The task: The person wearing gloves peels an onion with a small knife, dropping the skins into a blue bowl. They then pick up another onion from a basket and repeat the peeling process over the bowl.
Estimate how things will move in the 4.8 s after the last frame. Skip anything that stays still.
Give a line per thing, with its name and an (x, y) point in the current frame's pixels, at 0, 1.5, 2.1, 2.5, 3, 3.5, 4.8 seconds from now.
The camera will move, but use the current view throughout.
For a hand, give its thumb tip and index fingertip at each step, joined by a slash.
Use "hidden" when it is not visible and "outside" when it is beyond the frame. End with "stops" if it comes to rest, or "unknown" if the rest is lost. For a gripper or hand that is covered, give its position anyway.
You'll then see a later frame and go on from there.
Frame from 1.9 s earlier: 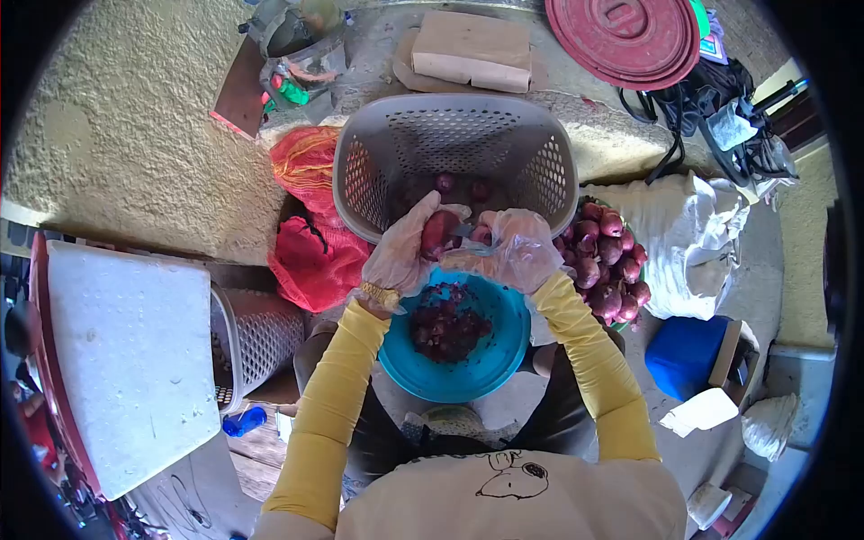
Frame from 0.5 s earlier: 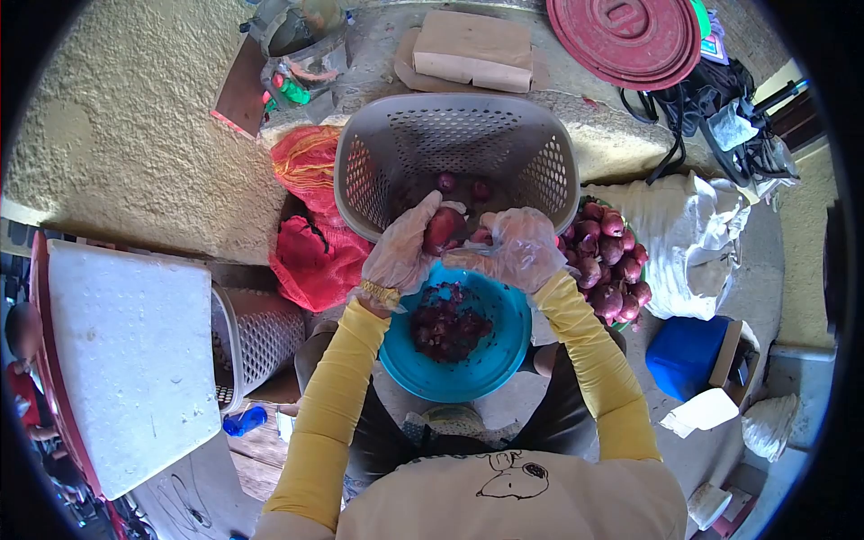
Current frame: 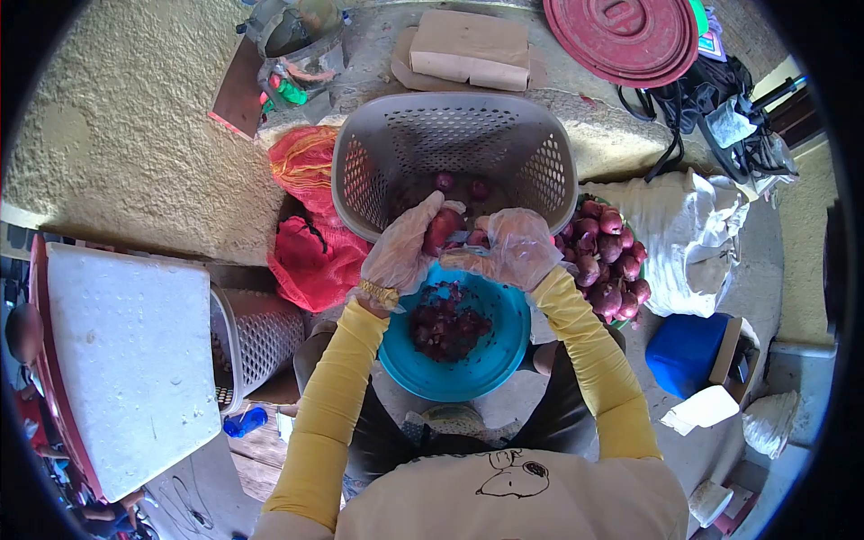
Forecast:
left hand: (433, 207)/(447, 209) (428, 206)/(449, 202) (440, 217)/(452, 204) (455, 240)/(443, 199) (459, 244)/(446, 202) (443, 236)/(455, 204) (430, 206)/(446, 206)
right hand: (455, 269)/(482, 238) (452, 260)/(482, 226) (451, 258)/(465, 223) (448, 264)/(469, 224) (449, 260)/(470, 233) (453, 266)/(484, 231) (441, 302)/(474, 270)

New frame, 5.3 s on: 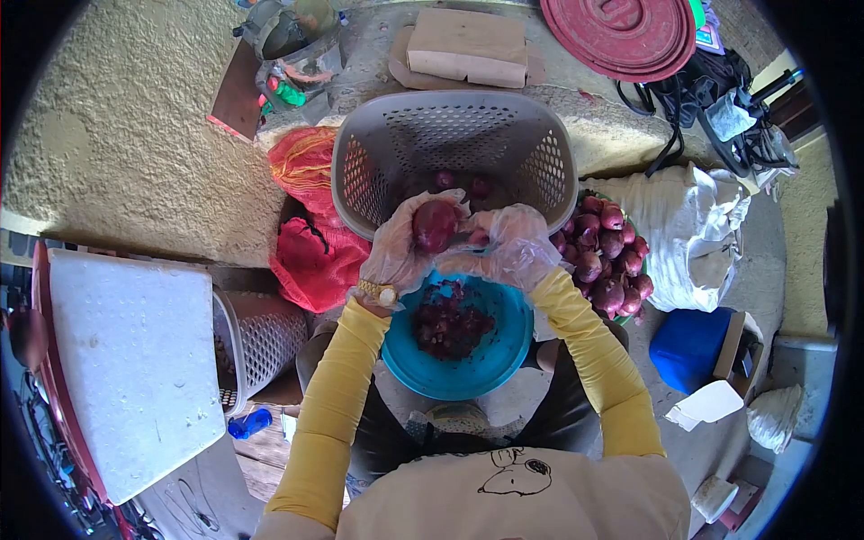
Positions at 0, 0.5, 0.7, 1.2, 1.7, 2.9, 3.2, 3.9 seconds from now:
left hand: (420, 194)/(447, 194) (465, 249)/(449, 202) (449, 222)/(448, 200) (439, 221)/(443, 199) (445, 220)/(449, 201) (465, 249)/(449, 202) (451, 236)/(444, 198) (462, 243)/(449, 200)
right hand: (445, 272)/(476, 233) (445, 255)/(469, 226) (444, 248)/(461, 226) (444, 257)/(472, 220) (442, 252)/(467, 223) (450, 260)/(466, 223) (446, 273)/(472, 247) (453, 261)/(479, 228)

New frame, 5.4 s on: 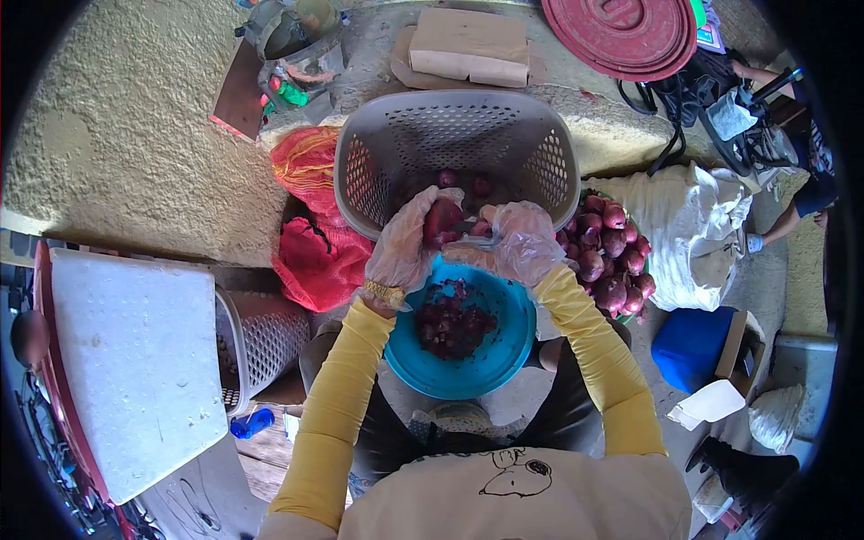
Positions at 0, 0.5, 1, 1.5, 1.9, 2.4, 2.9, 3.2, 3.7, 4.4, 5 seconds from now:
red onion: (443, 223) (442, 222) (444, 223) (439, 220) (445, 224) (444, 222) (441, 223) (429, 218) (426, 218) (432, 230) (432, 232)
small knife: (474, 228) (473, 230) (470, 247) (462, 265) (475, 239) (474, 235) (467, 243) (456, 282) (457, 267) (468, 240) (468, 236)
left hand: (441, 229)/(444, 189) (438, 207)/(448, 202) (455, 227)/(448, 198) (435, 208)/(440, 198) (440, 200)/(455, 199) (436, 199)/(449, 200) (424, 192)/(445, 198) (410, 190)/(430, 194) (405, 194)/(425, 191) (429, 210)/(435, 209) (431, 208)/(440, 205)
right hand: (460, 261)/(484, 223) (463, 252)/(485, 218) (453, 269)/(475, 247) (453, 307)/(472, 263) (458, 263)/(486, 225) (467, 253)/(484, 223) (452, 268)/(475, 241) (445, 304)/(474, 279) (447, 303)/(472, 268) (454, 262)/(483, 227) (457, 257)/(481, 230)

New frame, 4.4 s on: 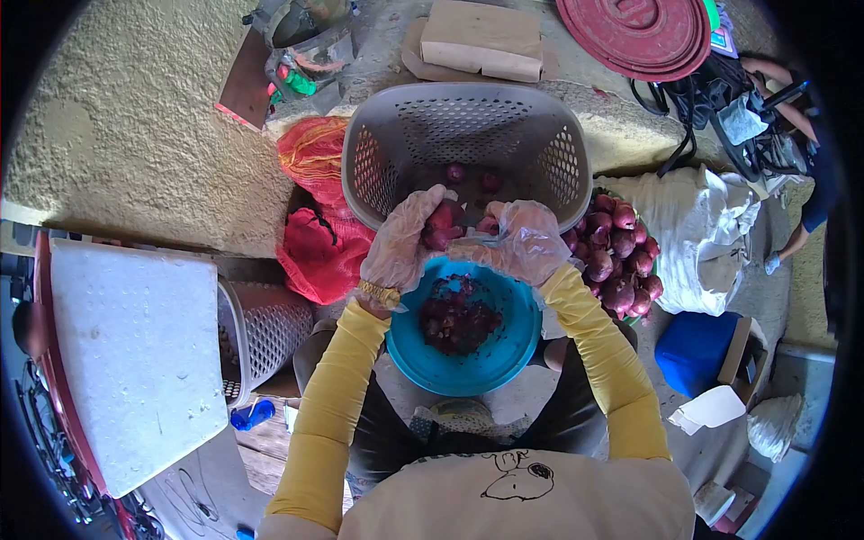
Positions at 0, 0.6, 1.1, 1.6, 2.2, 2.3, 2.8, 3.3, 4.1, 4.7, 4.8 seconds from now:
small knife: (479, 236) (479, 232) (476, 237) (460, 281) (476, 242) (477, 242) (474, 242) (460, 279) (461, 281) (478, 241) (477, 241)
left hand: (439, 204)/(445, 203) (442, 202)/(451, 199) (439, 202)/(447, 201) (410, 192)/(427, 188) (447, 251)/(455, 202) (448, 253)/(455, 204) (453, 255)/(457, 201) (435, 239)/(443, 192) (414, 191)/(431, 195) (440, 204)/(454, 209) (438, 204)/(452, 209)
right hand: (464, 258)/(494, 223) (467, 253)/(492, 226) (458, 260)/(480, 236) (446, 307)/(476, 281) (453, 269)/(491, 236) (453, 270)/(490, 236) (453, 265)/(482, 239) (444, 301)/(475, 275) (451, 312)/(471, 275) (456, 266)/(488, 227) (458, 265)/(489, 232)

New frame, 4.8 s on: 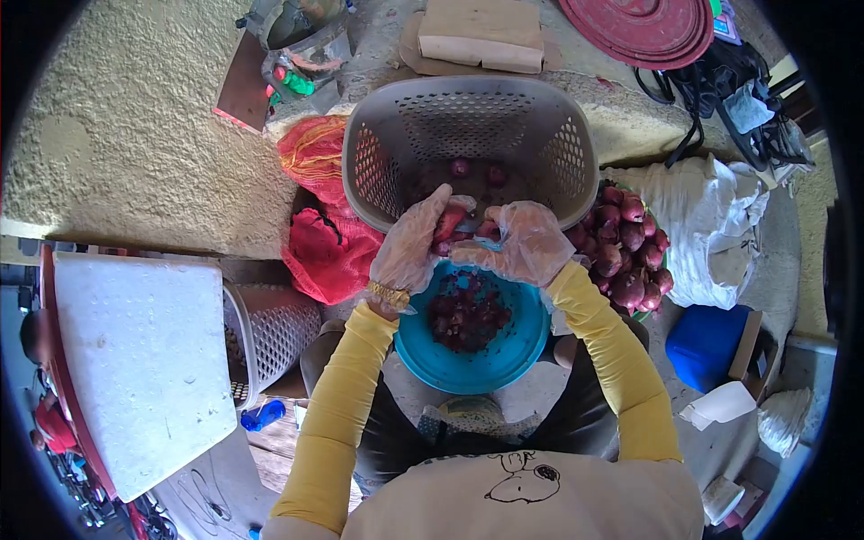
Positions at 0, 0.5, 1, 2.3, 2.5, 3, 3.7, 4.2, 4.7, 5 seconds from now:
small knife: (481, 239) (477, 244) (464, 290) (481, 247) (480, 241) (469, 264) (476, 242) (485, 236) stops
left hand: (439, 202)/(455, 206) (454, 235)/(454, 192) (434, 200)/(447, 208) (461, 254)/(465, 189) (461, 256)/(466, 192) (455, 253)/(458, 190) (447, 210)/(449, 196) (457, 242)/(462, 198) (460, 250)/(469, 203) (457, 252)/(467, 201)
right hand: (461, 264)/(493, 229) (464, 266)/(486, 243) (455, 317)/(482, 286) (460, 272)/(492, 235) (461, 269)/(489, 239) (456, 287)/(484, 259) (459, 289)/(486, 252) (465, 271)/(497, 229) stops

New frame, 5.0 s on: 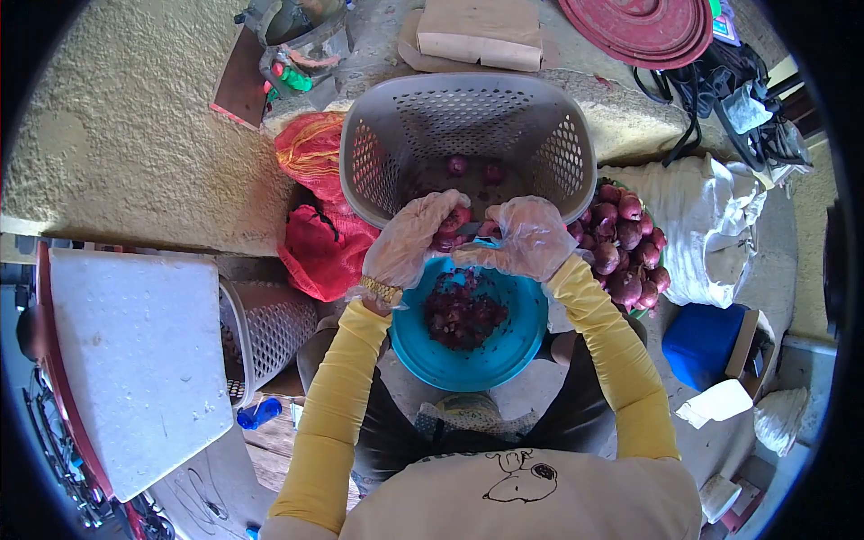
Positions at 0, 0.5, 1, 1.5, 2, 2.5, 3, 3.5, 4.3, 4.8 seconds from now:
red onion: (452, 227) (453, 226) (447, 218) (432, 206) (443, 210) (436, 211) (443, 211) (450, 209) (456, 214) (457, 215)
small knife: (482, 236) (477, 244) (469, 279) (466, 283) (486, 212) (479, 210) (476, 210) (480, 206) (482, 212) (484, 217)
left hand: (455, 248)/(466, 197) (455, 249)/(465, 196) (460, 222)/(460, 195) (419, 177)/(437, 181) (424, 184)/(444, 185) (416, 183)/(444, 179) (423, 186)/(450, 176) (431, 185)/(456, 176) (454, 197)/(464, 186) (463, 230)/(463, 189)
right hand: (466, 267)/(493, 225) (465, 268)/(490, 240) (460, 308)/(486, 277) (459, 314)/(482, 285) (462, 254)/(494, 223) (458, 238)/(493, 217) (455, 237)/(487, 220) (458, 228)/(475, 224) (461, 244)/(493, 215) (460, 238)/(486, 220)

